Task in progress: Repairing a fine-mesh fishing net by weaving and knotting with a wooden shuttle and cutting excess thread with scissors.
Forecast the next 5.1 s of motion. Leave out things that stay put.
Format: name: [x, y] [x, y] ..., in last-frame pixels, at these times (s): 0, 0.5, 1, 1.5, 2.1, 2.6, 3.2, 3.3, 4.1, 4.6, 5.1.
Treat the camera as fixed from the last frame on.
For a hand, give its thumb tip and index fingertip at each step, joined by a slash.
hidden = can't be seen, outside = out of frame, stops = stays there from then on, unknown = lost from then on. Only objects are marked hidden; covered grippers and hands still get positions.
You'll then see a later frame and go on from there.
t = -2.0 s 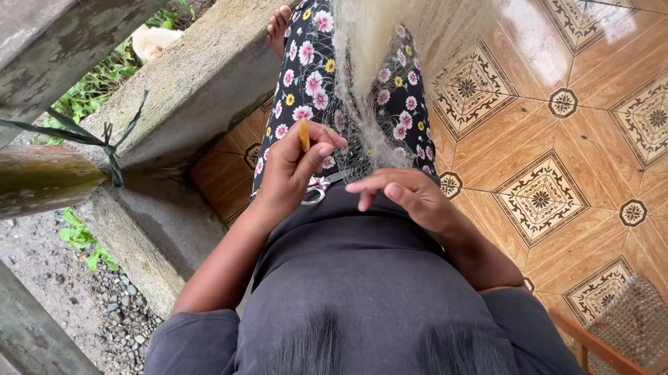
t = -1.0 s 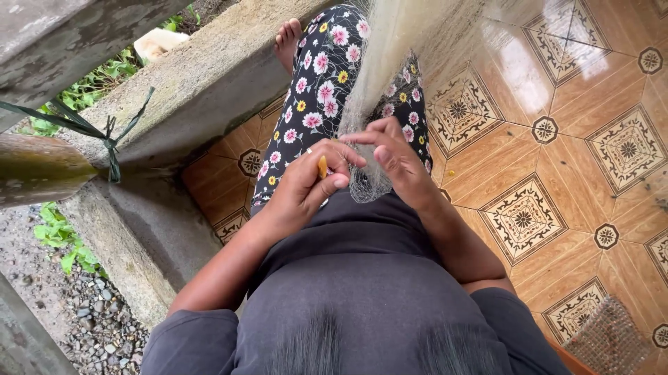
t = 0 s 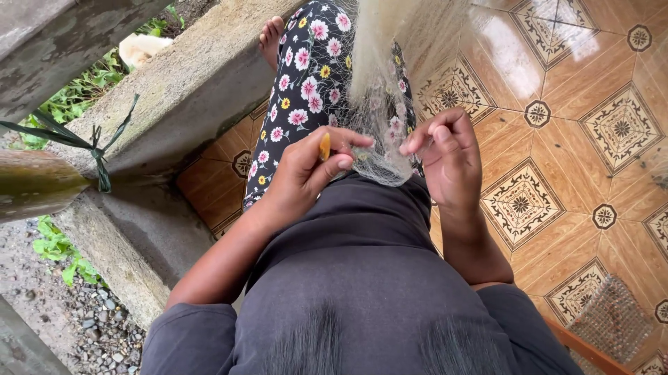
yellow wooden netting shuttle: [325, 149] [315, 137] [316, 129] [297, 138] [313, 128] [301, 129] [297, 126] [298, 128] [304, 133] [306, 134] [275, 123]
white fine-mesh fishing net: [382, 81] [383, 83] [389, 86] [381, 86] [382, 83] [379, 88] [370, 90] [373, 87] [377, 87] [374, 82] [373, 82]
left hand: [352, 156]/[349, 161] [335, 141]/[331, 148] [339, 138]/[340, 144] [320, 139]/[313, 140] [336, 130]/[332, 134] [323, 132]/[320, 136] [320, 130]/[316, 134] [320, 130]/[317, 134] [325, 136]/[322, 141] [328, 139]/[323, 141] [289, 128]/[301, 118]
right hand: [440, 129]/[433, 129] [411, 156]/[410, 150] [430, 146]/[434, 142] [403, 144]/[408, 142] [434, 128]/[433, 110] [414, 148]/[436, 118] [393, 134]/[389, 147] [392, 133]/[382, 146] [394, 131]/[367, 123] [378, 147]/[371, 141] [389, 153]/[387, 153]

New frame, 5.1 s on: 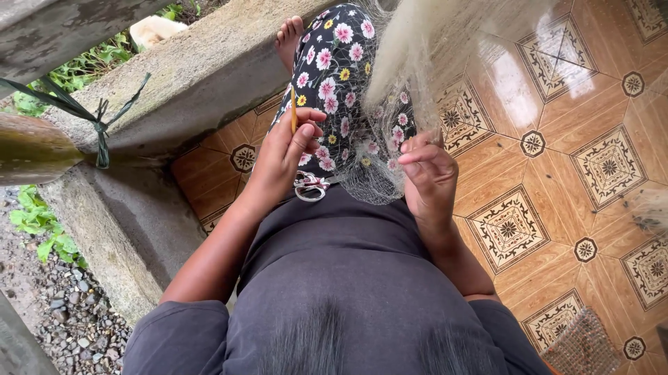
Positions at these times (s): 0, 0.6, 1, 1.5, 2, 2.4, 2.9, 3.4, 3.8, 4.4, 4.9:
yellow wooden netting shuttle: [294, 120] [322, 152] [329, 146] [338, 150] [381, 169] [402, 181] [413, 234] [411, 230] [360, 219] [338, 144] [346, 143]
white fine-mesh fishing net: [395, 92] [401, 96] [404, 95] [403, 94] [403, 89] [398, 87] [399, 91] [402, 91] [400, 84] [398, 94] [394, 106]
left hand: [308, 126]/[320, 118] [369, 161]/[352, 143] [376, 146]/[344, 150] [382, 155]/[352, 153] [408, 185]/[410, 156] [411, 195]/[415, 186] [424, 247]/[423, 242] [421, 239]/[426, 235] [375, 233]/[383, 217] [342, 157]/[351, 157] [346, 157]/[365, 158]
right hand: [402, 162]/[399, 162] [395, 173]/[393, 173] [388, 175]/[387, 177] [384, 177]/[387, 179] [378, 183]/[385, 178] [373, 181]/[384, 168] [411, 161]/[390, 159] [398, 174]/[392, 165] [389, 159]/[392, 159] [384, 168]/[388, 167] [391, 171]/[387, 173]

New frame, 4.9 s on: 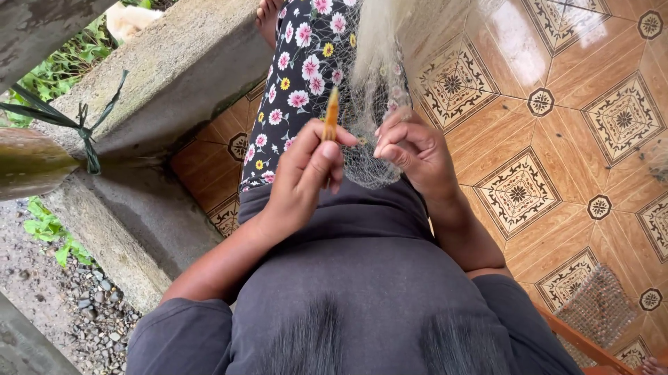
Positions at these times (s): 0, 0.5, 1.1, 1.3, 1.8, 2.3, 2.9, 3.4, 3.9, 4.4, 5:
yellow wooden netting shuttle: [330, 127] [324, 137] [325, 169] [328, 177] [326, 180] [324, 176] [325, 179] [310, 157] [249, 134] [333, 162] [355, 157]
white fine-mesh fishing net: [380, 79] [386, 74] [379, 77] [376, 79] [377, 79] [376, 79] [378, 72] [381, 65] [387, 72] [384, 82] [387, 81]
left hand: [331, 143]/[352, 141] [319, 139]/[337, 127] [317, 177]/[326, 162] [321, 184]/[331, 169] [318, 189]/[330, 175] [315, 186]/[326, 171] [316, 189]/[326, 177] [309, 175]/[305, 147] [258, 153]/[269, 132] [371, 198]/[362, 153] [373, 158]/[365, 156]
right hand: [383, 151]/[380, 153] [416, 127]/[409, 136] [401, 104]/[399, 111] [396, 102]/[398, 108] [390, 108]/[392, 115] [392, 109]/[395, 118] [380, 108]/[384, 118] [397, 125]/[400, 134] [409, 140]/[405, 143] [405, 148]/[395, 152] [395, 157]/[386, 154]

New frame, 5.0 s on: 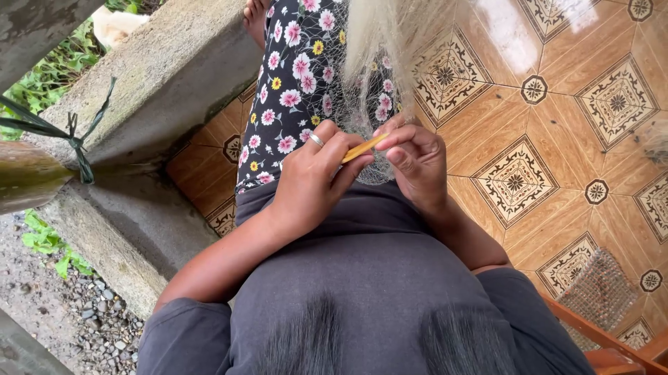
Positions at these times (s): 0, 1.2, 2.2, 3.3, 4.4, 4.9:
yellow wooden netting shuttle: [350, 155] [317, 158] [361, 186] [345, 155] [405, 222] [398, 247]
white fine-mesh fishing net: [378, 77] [384, 61] [371, 75] [373, 79] [371, 61] [369, 64]
left hand: [368, 155]/[360, 154] [345, 156]/[343, 155] [362, 161]/[368, 155] [343, 155]/[341, 151] [417, 251]/[423, 245] [395, 261]/[420, 249]
right hand: [390, 153]/[381, 150] [416, 133]/[399, 133] [413, 154]/[382, 142] [390, 157]/[384, 158] [377, 161]/[363, 158] [411, 131]/[372, 147]

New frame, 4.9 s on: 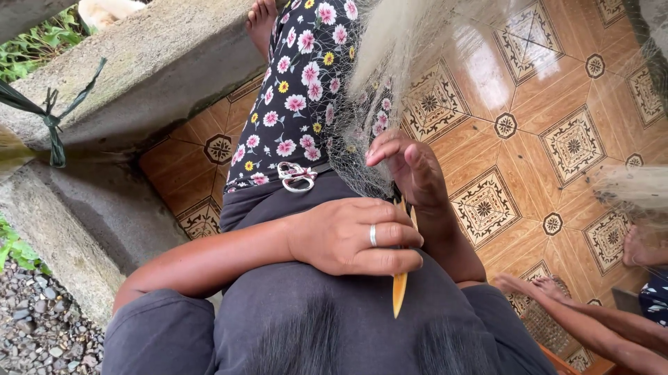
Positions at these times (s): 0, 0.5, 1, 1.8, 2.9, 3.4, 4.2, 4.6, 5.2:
yellow wooden netting shuttle: [402, 255] [379, 214] [374, 225] [307, 188] [324, 198] [298, 186] [291, 187] [270, 184] [261, 184]
white fine-mesh fishing net: [380, 81] [378, 83] [382, 82] [381, 86] [377, 95] [375, 94] [372, 98] [377, 94] [380, 94]
left hand: [401, 269]/[422, 259] [373, 222]/[395, 227] [377, 232]/[376, 234] [325, 204]/[331, 176] [348, 207]/[348, 204] [325, 192]/[327, 193] [316, 194]/[317, 193] [296, 187]/[297, 186] [290, 187]/[291, 187]
right hand: [413, 149]/[372, 160] [392, 162]/[374, 159] [381, 157]/[379, 155] [378, 170]/[376, 167] [367, 175]/[366, 171] [396, 171]/[358, 164] [383, 164]/[361, 163] [389, 166]/[367, 169] [390, 170]/[372, 173]

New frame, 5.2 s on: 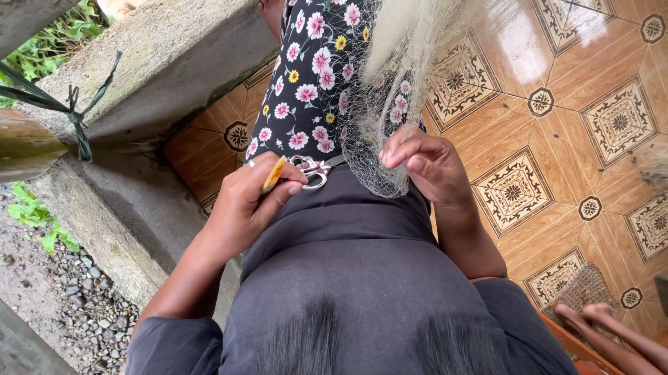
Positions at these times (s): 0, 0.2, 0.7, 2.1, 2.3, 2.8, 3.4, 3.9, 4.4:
yellow wooden netting shuttle: [270, 181] [272, 181] [277, 179] [261, 138] [324, 162] [334, 178] [368, 189] [364, 170] [362, 160]
white fine-mesh fishing net: [397, 79] [398, 78] [400, 79] [406, 79] [402, 80] [402, 82] [404, 76] stops
left hand: [299, 184]/[302, 183] [300, 183]/[302, 182] [303, 183]/[307, 183] [289, 149]/[262, 104] [330, 165]/[335, 138] [374, 182]/[368, 151] [394, 150]/[399, 162] [393, 160]/[394, 158] [383, 156]/[386, 155]
right hand: [407, 162]/[388, 165] [409, 165]/[391, 168] [405, 181]/[392, 178] [418, 170]/[410, 170] [415, 168]/[407, 169] [410, 178]/[403, 178] [404, 189]/[398, 190] [403, 181]/[398, 179] [421, 166]/[399, 175]

